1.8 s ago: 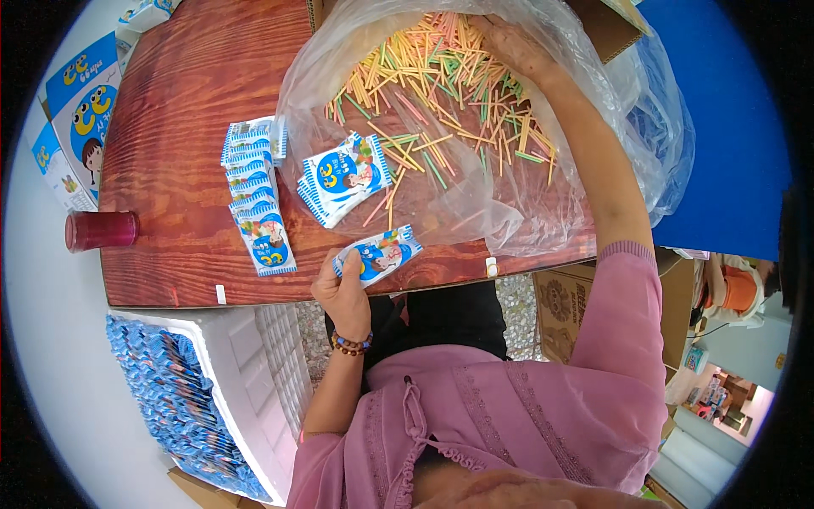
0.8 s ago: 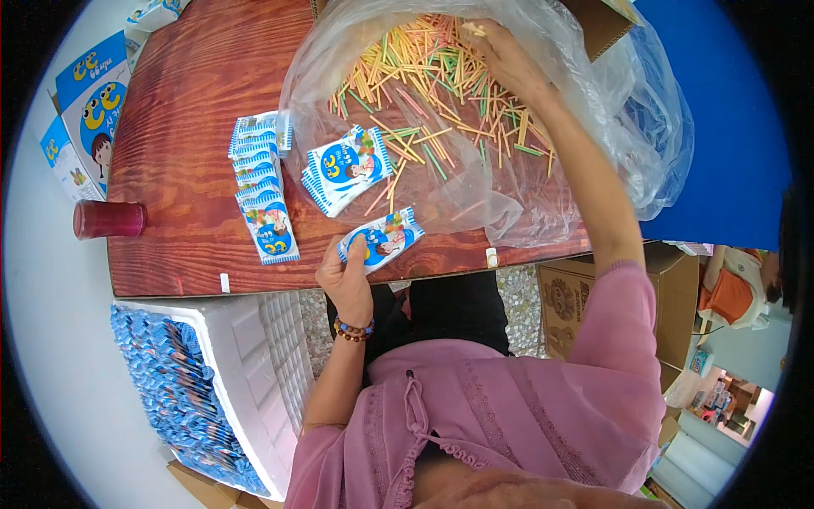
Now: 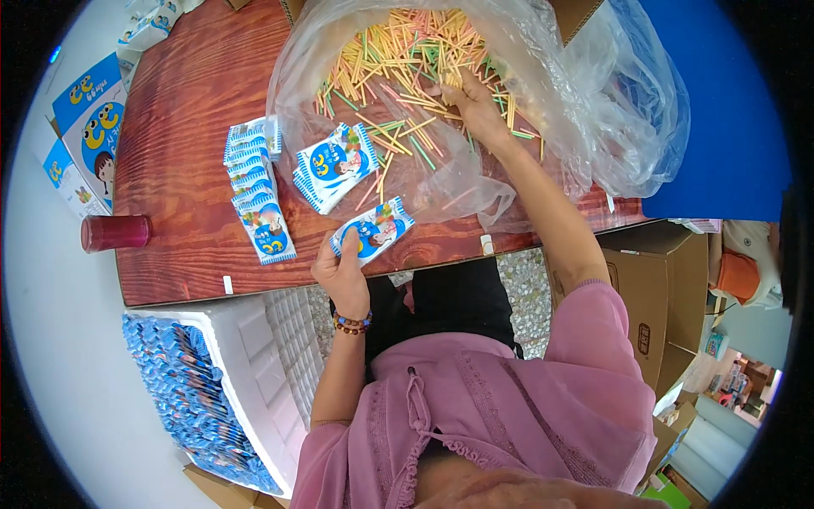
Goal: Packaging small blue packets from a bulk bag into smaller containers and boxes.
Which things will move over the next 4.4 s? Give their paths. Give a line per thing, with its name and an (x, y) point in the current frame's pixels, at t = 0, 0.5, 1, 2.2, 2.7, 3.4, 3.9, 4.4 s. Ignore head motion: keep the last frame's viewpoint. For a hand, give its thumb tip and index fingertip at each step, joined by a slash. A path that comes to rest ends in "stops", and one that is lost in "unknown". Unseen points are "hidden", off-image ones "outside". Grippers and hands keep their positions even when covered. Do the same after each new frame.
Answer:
blue and white candy packet: (373, 230) (359, 227) (376, 169) (376, 169) (384, 157) (384, 159) (405, 191) (329, 222)
bunch of yellow candy sticks: (450, 79) (445, 97) (463, 112) (422, 141) (429, 129) (418, 137) hidden hidden
left hand: (348, 235)/(354, 229) (332, 231)/(342, 222) (344, 174)/(354, 164) (347, 167)/(356, 153) (349, 161)/(363, 142) (355, 167)/(360, 147) (355, 197)/(324, 168) (341, 222)/(338, 211)
right hand: (443, 88)/(436, 80) (442, 100)/(442, 91) (464, 99)/(437, 89) (410, 139)/(383, 111) (407, 134)/(390, 98) (407, 170)/(399, 160) (431, 175)/(422, 164) (339, 200)/(334, 199)

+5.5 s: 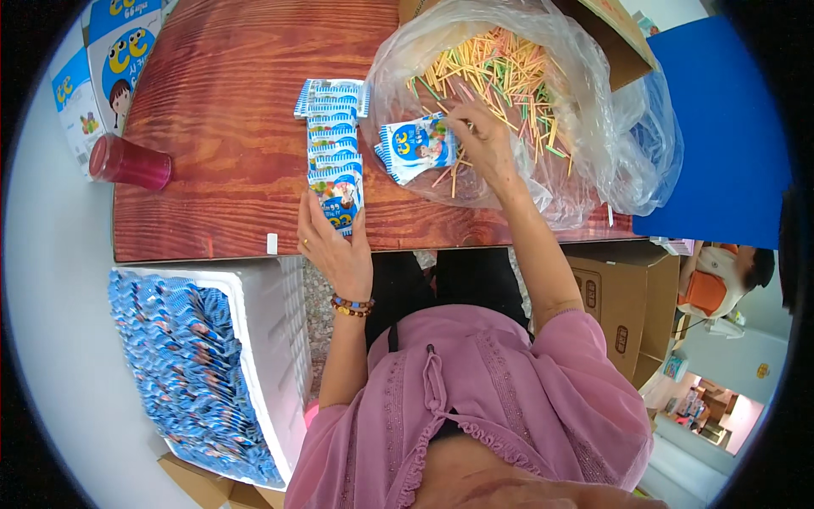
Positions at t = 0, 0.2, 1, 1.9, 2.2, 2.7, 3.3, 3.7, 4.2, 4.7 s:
blue and white candy packet: (418, 141) (414, 145) (414, 133) (450, 132) (456, 135) (436, 134) (451, 147) (434, 141) (435, 153) (435, 155)
left hand: (359, 211)/(311, 192) (360, 215)/(313, 194) (400, 137)/(392, 136) (430, 128)/(428, 122) (429, 129)/(431, 125) (400, 130)/(415, 131) (416, 138)/(426, 137) (403, 138)/(415, 139) (405, 144)/(418, 142) (409, 147)/(419, 144)
right hand: (453, 120)/(452, 119) (441, 122)/(437, 113) (442, 113)/(438, 111) (464, 130)/(457, 129) (472, 133)/(465, 132) (480, 151)/(482, 119) (468, 177)/(456, 166) (511, 88)/(503, 78) (531, 41)/(531, 25) (527, 57)/(529, 33)

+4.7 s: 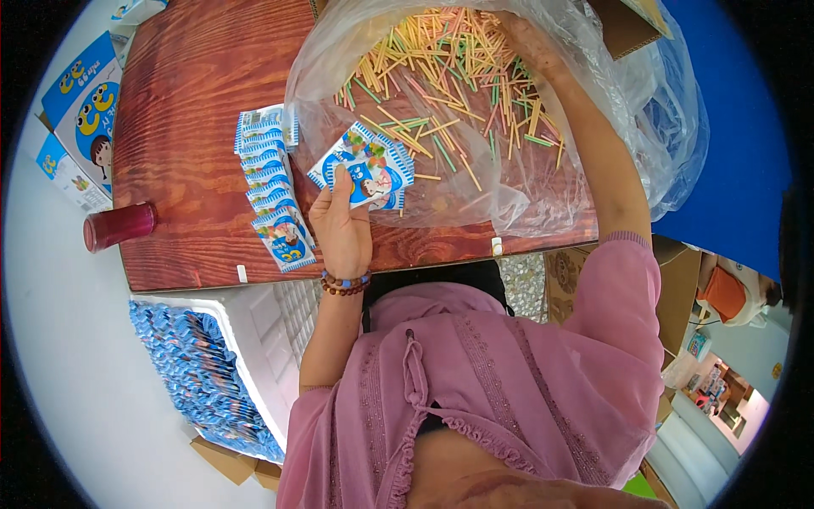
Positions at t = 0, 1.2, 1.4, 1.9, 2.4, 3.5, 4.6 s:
blue and white candy packet: (366, 179) (381, 186) (386, 183) (393, 160) (385, 160) (384, 154) (298, 246)
bunch of yellow candy sticks: hidden (476, 95) (492, 93) (479, 120) (458, 142) (423, 138) hidden
left hand: (341, 172)/(356, 164) (352, 181)/(361, 170) (355, 177)/(364, 166) (364, 158)/(379, 153) (361, 161)/(378, 149) (354, 157)/(374, 139) (269, 267)/(244, 257)
right hand: (500, 23)/outside (469, 101)/(469, 92) (483, 97)/(477, 91) (500, 108)/(482, 95) (469, 131)/(460, 120) (399, 151)/(394, 105) (301, 226)/(304, 219)

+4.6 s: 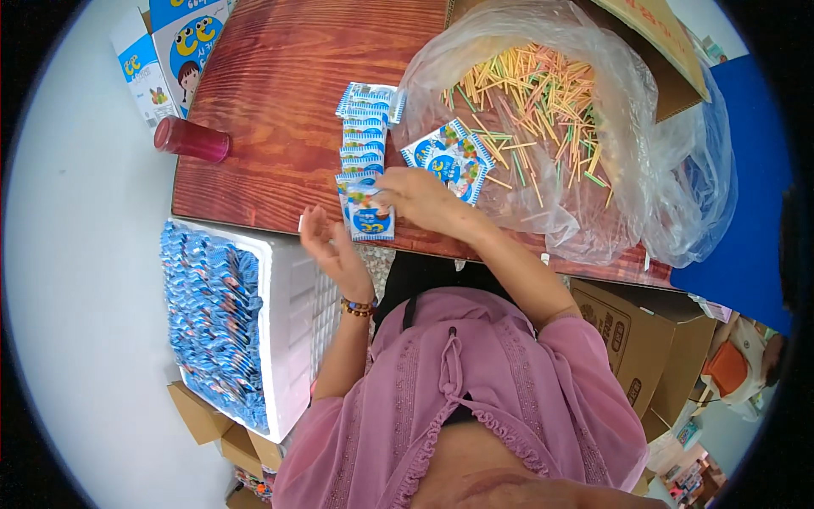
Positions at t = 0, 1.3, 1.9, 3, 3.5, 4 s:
batch of blue candy packets: (362, 159) (351, 188) (305, 244) (197, 399) (195, 374) (192, 374)
left hand: (335, 223)/(312, 210) (384, 201)/(317, 194) (338, 244)/(282, 245) (217, 398)/(193, 402) (218, 376)/(190, 380) (205, 369)/(191, 373)
right hand: (379, 195)/(380, 191) (351, 158)/(350, 154) (305, 247)/(295, 226) (196, 393)/(201, 388) (197, 365)/(196, 358) (201, 364)/(197, 365)

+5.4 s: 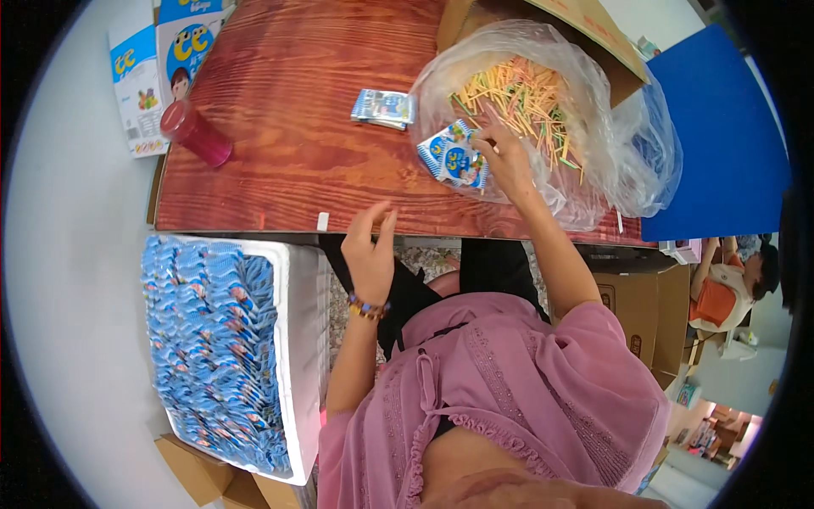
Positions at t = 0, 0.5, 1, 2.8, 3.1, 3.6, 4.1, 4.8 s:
blue and white candy packet: (460, 162) (454, 166) (455, 159) (446, 180) (448, 179) (453, 181) (453, 184) (454, 188)
bunch of yellow candy sticks: hidden hidden hidden hidden hidden hidden (496, 98) (497, 128)
left hand: (393, 216)/(386, 205) (435, 165)/(419, 156) (444, 151)/(443, 148) (424, 171)/(433, 168) (428, 173)/(435, 168) (430, 176)/(437, 172) (432, 178)/(439, 176) (436, 182)/(442, 177)
right hand: (476, 146)/(478, 142) (472, 160)/(478, 156) (471, 159)/(467, 154) (466, 81)/(475, 76) (466, 78)/(469, 75) (465, 82)/(465, 78) (494, 104)/(492, 96) (494, 133)/(493, 122)

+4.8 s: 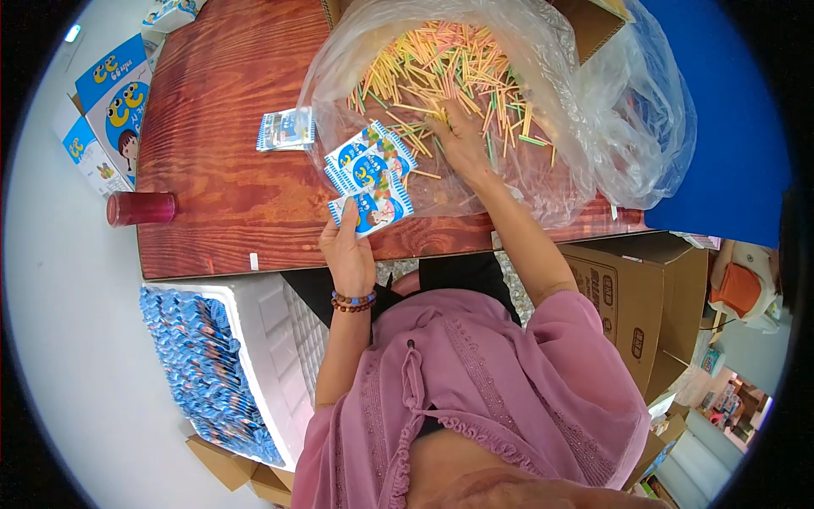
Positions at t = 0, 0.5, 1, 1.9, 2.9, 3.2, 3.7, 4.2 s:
blue and white candy packet: (373, 207) (403, 187) (426, 147) (504, 61) (385, 169) (387, 168) (390, 169) (384, 173)
bunch of yellow candy sticks: (436, 112) (447, 112) (445, 127) (421, 132) (437, 130) (430, 145) (440, 150) (459, 145)
left hand: (349, 205)/(358, 197) (375, 178)/(377, 172) (410, 132)/(403, 131) (489, 34)/(496, 33) (360, 171)/(363, 163) (374, 166)/(374, 159) (376, 168)/(377, 163) (356, 180)/(365, 177)
right hand: (430, 120)/(432, 104) (440, 117)/(432, 105) (436, 135)/(425, 111) (413, 163)/(404, 153) (433, 135)/(425, 140) (417, 157)/(411, 152) (419, 163)/(415, 161) (440, 143)/(437, 150)

